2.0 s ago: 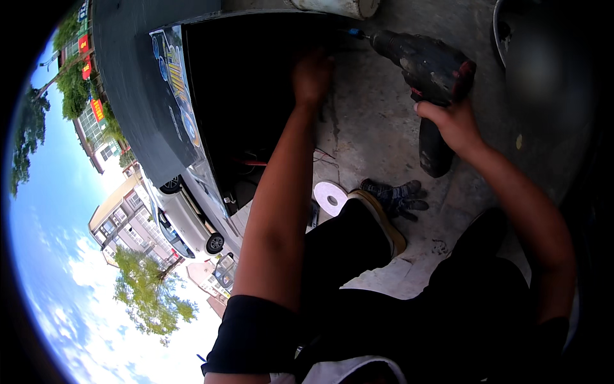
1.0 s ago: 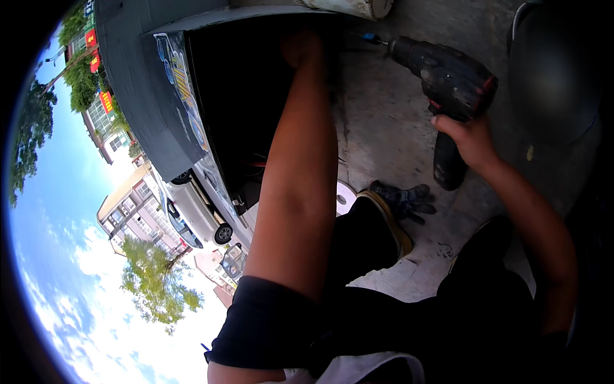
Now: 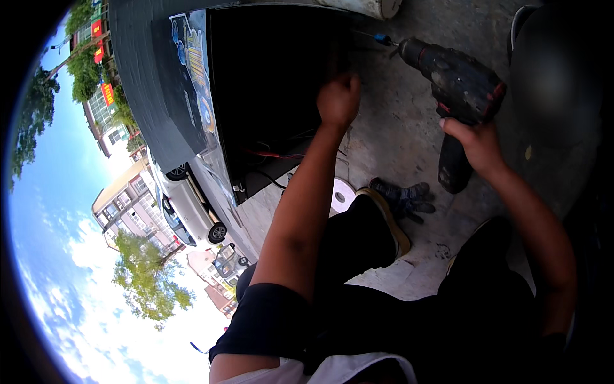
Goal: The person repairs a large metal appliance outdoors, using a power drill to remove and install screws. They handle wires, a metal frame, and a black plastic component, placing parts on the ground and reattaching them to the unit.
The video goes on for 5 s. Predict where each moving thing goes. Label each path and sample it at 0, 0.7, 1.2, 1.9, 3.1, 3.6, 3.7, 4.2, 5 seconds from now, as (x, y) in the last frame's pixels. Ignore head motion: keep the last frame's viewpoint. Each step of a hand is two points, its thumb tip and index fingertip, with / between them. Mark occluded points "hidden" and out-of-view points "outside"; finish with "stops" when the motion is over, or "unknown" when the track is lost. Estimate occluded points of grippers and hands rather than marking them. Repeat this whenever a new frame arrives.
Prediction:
black and red cordless drill with long bit: (463, 84) (479, 102) (481, 101) (488, 119) hidden hidden (599, 215) (535, 172) (522, 170)
small metal screw: hidden hidden hidden hidden hidden (533, 53) (453, 42) (355, 79) (343, 90)
left hand: (357, 80)/(352, 81) (316, 43)/(322, 40) (314, 43)/(317, 41) (331, 50)/(336, 50) (534, 65)/(530, 55) (528, 48)/(529, 46) (445, 40)/(455, 40) (354, 82)/(359, 82) (340, 92)/(346, 93)
right hand: (448, 122)/(446, 103) (460, 142)/(461, 119) (461, 139)/(461, 119) (468, 163)/(470, 135) (586, 222)/(594, 182) (582, 229)/(589, 189) (563, 223)/(569, 181) (506, 214)/(498, 179) (494, 213)/(487, 183)

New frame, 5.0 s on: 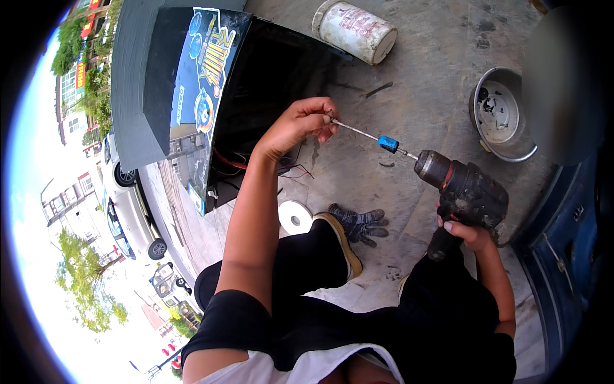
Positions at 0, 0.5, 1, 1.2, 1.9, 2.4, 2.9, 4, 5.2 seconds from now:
black and red cordless drill with long bit: (471, 194) (441, 154) (423, 153) (421, 155) (413, 142) (395, 124) (394, 116) (404, 113) (403, 114)
small metal screw: (331, 120) (285, 71) (276, 85) (273, 89) hidden hidden hidden hidden hidden
left hand: (328, 122)/(333, 123) (251, 90)/(268, 85) (246, 111)/(248, 106) (232, 104)/(235, 103) (284, 125)/(273, 116) (265, 108)/(261, 107) (263, 109)/(258, 105) (271, 119)/(259, 104) (284, 105)/(262, 98)
right hand: (448, 228)/(441, 206) (413, 190)/(403, 163) (400, 188)/(389, 166) (397, 190)/(386, 168) (394, 172)/(389, 161) (374, 147)/(368, 138) (373, 138)/(366, 131) (381, 137)/(376, 129) (382, 143)/(378, 132)

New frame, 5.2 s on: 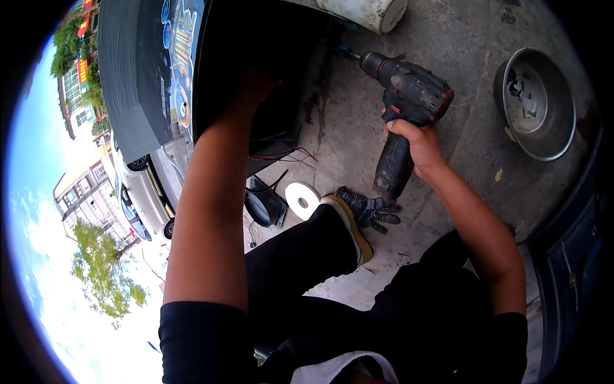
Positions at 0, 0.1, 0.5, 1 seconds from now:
black and red cordless drill with long bit: (416, 91) (413, 88) (412, 80) (413, 76)
right hand: (392, 124)/(386, 111) (390, 121)/(385, 109) (390, 111)/(384, 99) (392, 108)/(385, 97)

